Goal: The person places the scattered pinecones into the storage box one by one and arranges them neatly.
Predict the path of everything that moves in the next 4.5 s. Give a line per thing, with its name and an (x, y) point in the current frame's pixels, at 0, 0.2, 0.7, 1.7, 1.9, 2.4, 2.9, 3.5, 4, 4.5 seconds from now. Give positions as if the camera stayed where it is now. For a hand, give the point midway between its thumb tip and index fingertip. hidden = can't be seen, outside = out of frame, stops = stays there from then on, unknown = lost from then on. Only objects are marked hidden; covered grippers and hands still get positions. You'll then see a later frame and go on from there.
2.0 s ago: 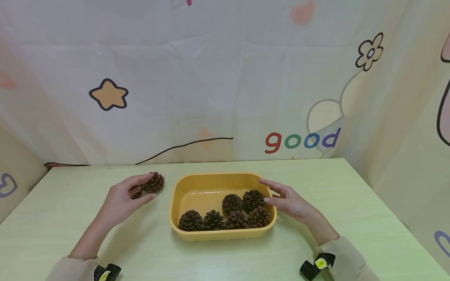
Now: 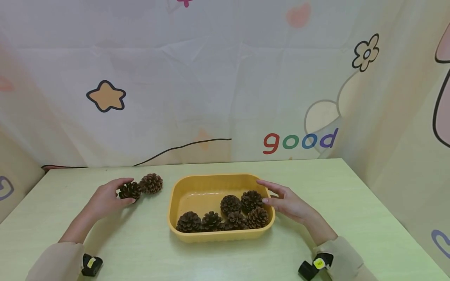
dark brown pinecone: (129, 192) (129, 192) (126, 194) (123, 196) (127, 197) (144, 198) (162, 195) (186, 192) (199, 193) (204, 195)
left hand: (143, 186) (144, 187) (141, 188) (136, 186) (139, 187) (154, 189) (169, 187) (191, 186) (203, 187) (210, 188)

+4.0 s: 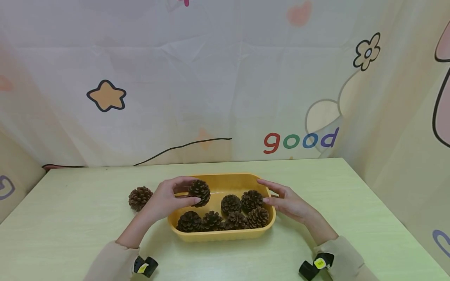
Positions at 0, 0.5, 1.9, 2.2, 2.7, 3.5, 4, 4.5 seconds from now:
dark brown pinecone: (199, 193) (205, 194) (212, 200) stops
left hand: (204, 187) (210, 188) (217, 194) (217, 194) (219, 194) (217, 192) (209, 186) (191, 181)

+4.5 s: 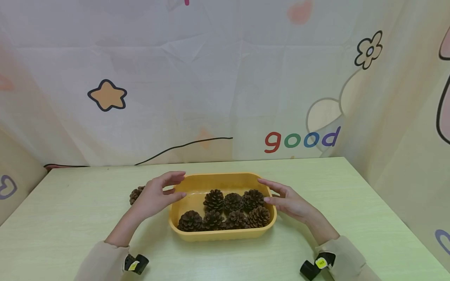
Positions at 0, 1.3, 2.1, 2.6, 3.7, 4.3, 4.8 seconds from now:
brown pinecone: (138, 196) (138, 196) (142, 200) (141, 199) (147, 195) (156, 190) (172, 188)
left hand: (192, 181) (155, 193) (151, 196) (151, 195) (158, 192) (166, 186) (181, 183)

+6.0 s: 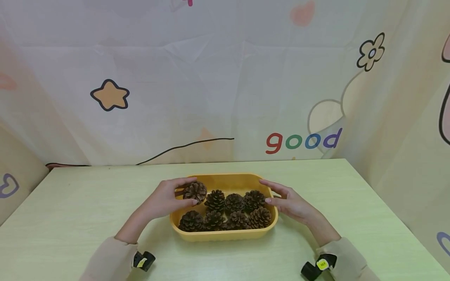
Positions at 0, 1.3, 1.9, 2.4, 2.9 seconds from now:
brown pinecone: (195, 192) (195, 196) (194, 196) (195, 201) (197, 202)

